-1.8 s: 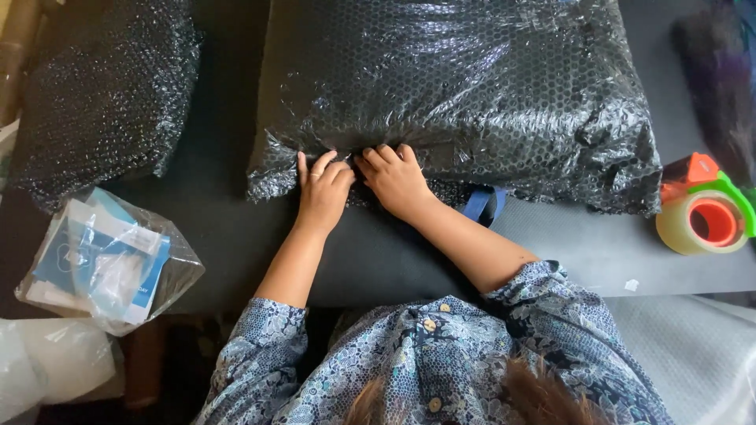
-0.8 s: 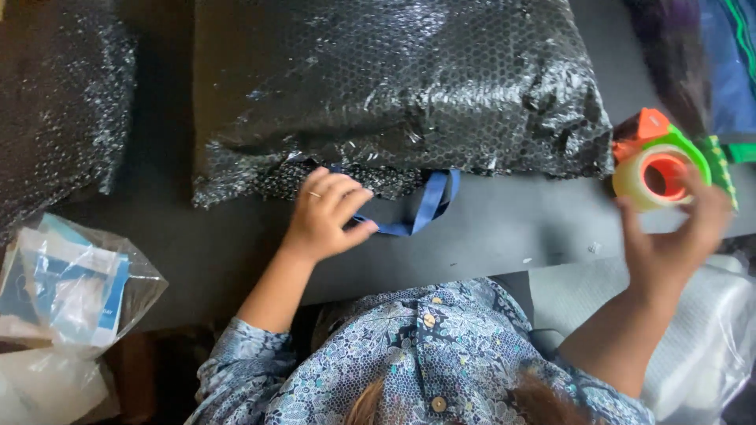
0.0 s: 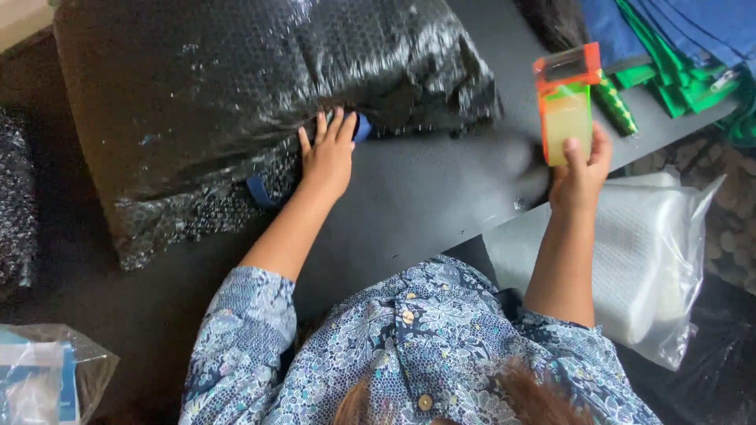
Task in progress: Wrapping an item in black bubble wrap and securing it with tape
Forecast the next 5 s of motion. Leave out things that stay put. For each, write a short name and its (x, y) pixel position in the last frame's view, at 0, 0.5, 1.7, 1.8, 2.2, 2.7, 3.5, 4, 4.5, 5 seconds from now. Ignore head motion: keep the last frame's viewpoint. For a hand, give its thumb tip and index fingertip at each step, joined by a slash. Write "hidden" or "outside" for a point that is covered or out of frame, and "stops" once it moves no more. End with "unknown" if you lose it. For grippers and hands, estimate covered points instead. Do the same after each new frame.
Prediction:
orange and green tape dispenser with tape roll: (567, 112) (411, 188) (409, 189) (409, 191) (408, 197) (417, 204) stops
piece of clear tape: hidden hidden hidden hidden hidden hidden (461, 176) (451, 186) (661, 147) (639, 149)
left hand: (350, 144)/(353, 114) (424, 260)/(384, 173) (412, 234)/(391, 190) (410, 234)/(402, 207) (407, 239)/(389, 237) (422, 254)/(394, 239) (411, 252)/(394, 245) (410, 248)/(389, 244) stops
right hand: (573, 136)/(597, 125) (426, 217)/(420, 188) (432, 163)/(441, 169) (438, 163)/(445, 170) (445, 174)/(456, 176) (466, 194)/(483, 195) (464, 160)/(485, 160) (449, 183)/(465, 186) (663, 141)/(665, 165) (626, 138)/(636, 162)

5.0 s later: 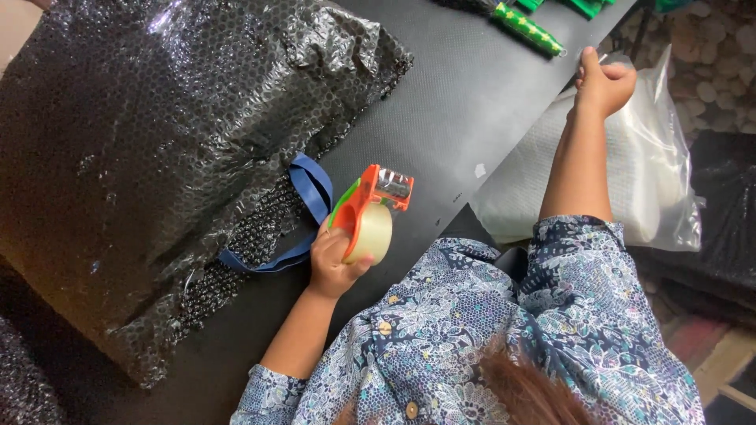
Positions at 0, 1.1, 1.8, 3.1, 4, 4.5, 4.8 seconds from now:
piece of clear tape: (606, 59) (587, 49) stops
piece of clear tape: hidden hidden hidden (401, 168) (603, 74) (572, 88) (568, 88)
left hand: (371, 258)/(350, 259) (383, 256)/(363, 243) (388, 268)/(366, 241) (384, 257)/(370, 247) (385, 264)/(375, 246) (386, 264)/(377, 250) (388, 264)/(374, 254)
right hand: (591, 48)/(607, 74) (383, 175)/(392, 174) (386, 202)/(404, 196) (389, 164)/(406, 160) (618, 67)/(621, 94) (571, 76)/(577, 106) (567, 78)/(570, 102)

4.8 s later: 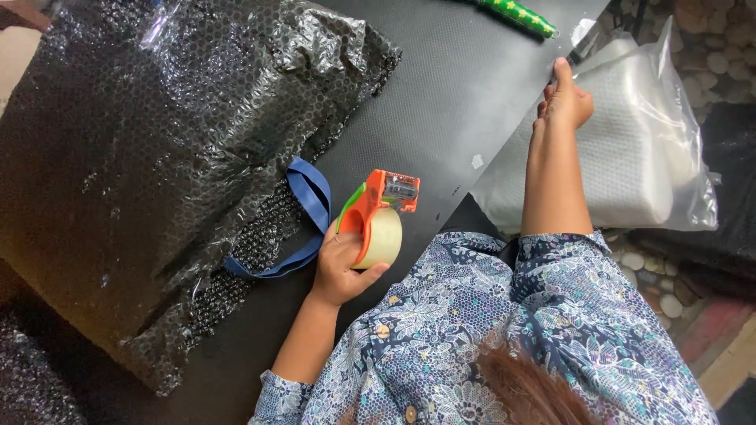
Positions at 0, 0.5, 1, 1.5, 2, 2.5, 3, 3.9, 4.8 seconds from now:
orange and green tape dispenser with tape roll: (376, 222) (360, 208) (354, 207) (356, 208) (356, 211) (367, 212) (372, 212) (372, 211) (370, 217)
piece of clear tape: hidden hidden hidden hidden hidden hidden (394, 146) (394, 167) (532, 98)
left hand: (387, 264)/(373, 254) (371, 255)/(360, 218) (380, 249)/(357, 214) (383, 255)/(365, 229) (378, 256)/(362, 244) (382, 260)/(360, 244) (380, 257)/(367, 246) (371, 251)/(364, 245) (374, 260)/(371, 250)
right hand: (563, 60)/(568, 85) (560, 74)/(582, 76) (367, 170)/(365, 152) (369, 177)/(374, 183) (367, 212)/(382, 196) (404, 180)/(428, 172) (395, 134)/(413, 131) (383, 157)/(400, 157) (529, 93)/(547, 116)

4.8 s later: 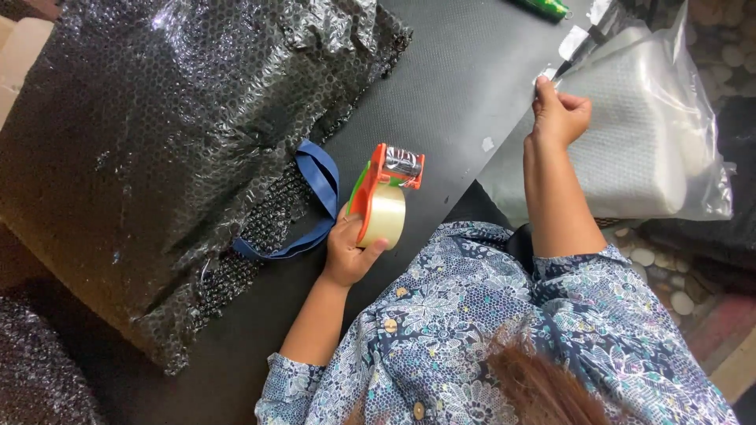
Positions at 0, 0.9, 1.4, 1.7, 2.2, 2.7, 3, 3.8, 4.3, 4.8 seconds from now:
orange and green tape dispenser with tape roll: (383, 198) (365, 189) (369, 191) (370, 189) (378, 195) (382, 197) stops
piece of clear tape: hidden hidden hidden hidden hidden hidden (410, 146) (433, 138) (524, 106) (523, 113)
left hand: (386, 241)/(383, 232) (388, 233)/(363, 199) (395, 235)/(377, 202) (395, 234)/(377, 219) (396, 245)/(374, 230) (386, 238)/(369, 228) (390, 237)/(375, 230) (392, 246)/(376, 243) (389, 243)/(376, 237) (389, 241)/(381, 230)
right hand: (544, 77)/(562, 101) (384, 161)/(389, 117) (381, 153)/(389, 160) (396, 157)/(398, 157) (393, 181)/(409, 173) (418, 122)/(443, 113) (399, 131)/(423, 122) (432, 134)/(455, 132) (525, 94)/(539, 115) (513, 101)/(524, 122)

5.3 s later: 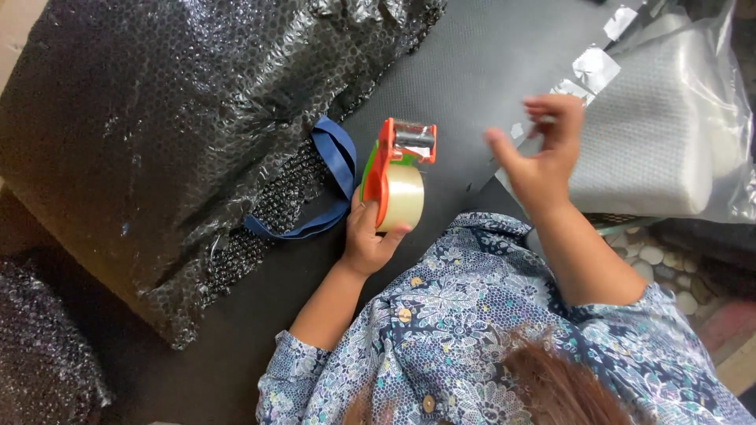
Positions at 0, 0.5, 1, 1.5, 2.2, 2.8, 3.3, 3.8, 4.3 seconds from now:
orange and green tape dispenser with tape roll: (396, 177) (401, 184) (395, 183) (400, 195) (405, 197) (414, 192) (417, 196) (414, 205) (402, 191)
piece of clear tape: hidden hidden hidden hidden (453, 149) (458, 146) (461, 142) (449, 163) (538, 127)
left hand: (407, 226)/(393, 204) (420, 232)/(397, 217) (416, 232)/(392, 221) (409, 246)/(383, 232) (404, 241)/(372, 235) (414, 237)/(388, 234) (410, 235)/(384, 236) (407, 247)/(398, 239) (398, 235)/(395, 224)
right hand: (484, 127)/(529, 104) (416, 153)/(421, 136) (416, 158)/(425, 163) (438, 190)/(451, 186) (459, 140)/(478, 130) (474, 171)/(497, 168) (459, 133)/(484, 118) (442, 166)/(455, 159) (546, 120)/(571, 135)

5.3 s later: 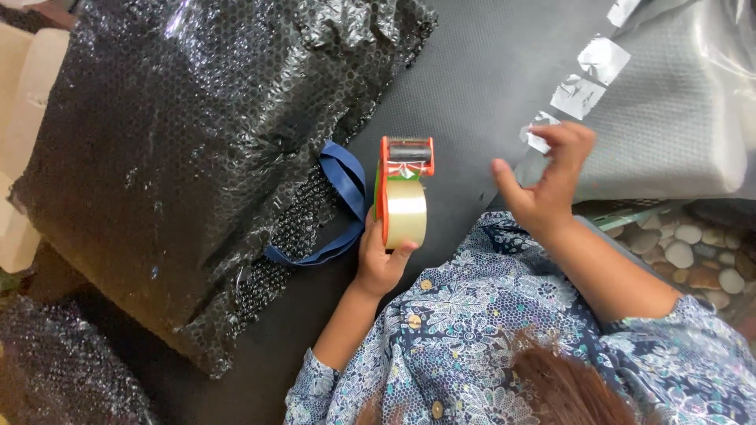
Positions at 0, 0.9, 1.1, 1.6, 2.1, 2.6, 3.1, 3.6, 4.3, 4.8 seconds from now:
orange and green tape dispenser with tape roll: (403, 195) (403, 193) (405, 195) (412, 205) (414, 209) (417, 208) (409, 209) (402, 206) stops
piece of clear tape: hidden hidden hidden hidden (453, 139) (448, 158) (522, 134) (539, 145) (494, 164) (496, 164)
left hand: (416, 242)/(400, 212) (426, 248)/(410, 224) (431, 254)/(410, 227) (422, 257)/(413, 239) (421, 256)/(406, 248) (421, 255)/(404, 252) (414, 256)/(398, 253) (408, 249)/(390, 249) (411, 243)/(386, 248) (413, 243)/(384, 247)
right hand: (494, 155)/(533, 129) (420, 171)/(427, 177) (418, 194)/(430, 192) (448, 204)/(474, 200) (449, 124)/(473, 116) (428, 152)/(451, 149) (514, 121)/(539, 115) (544, 142)/(551, 110) (496, 159)/(487, 129) (490, 160)/(507, 116)

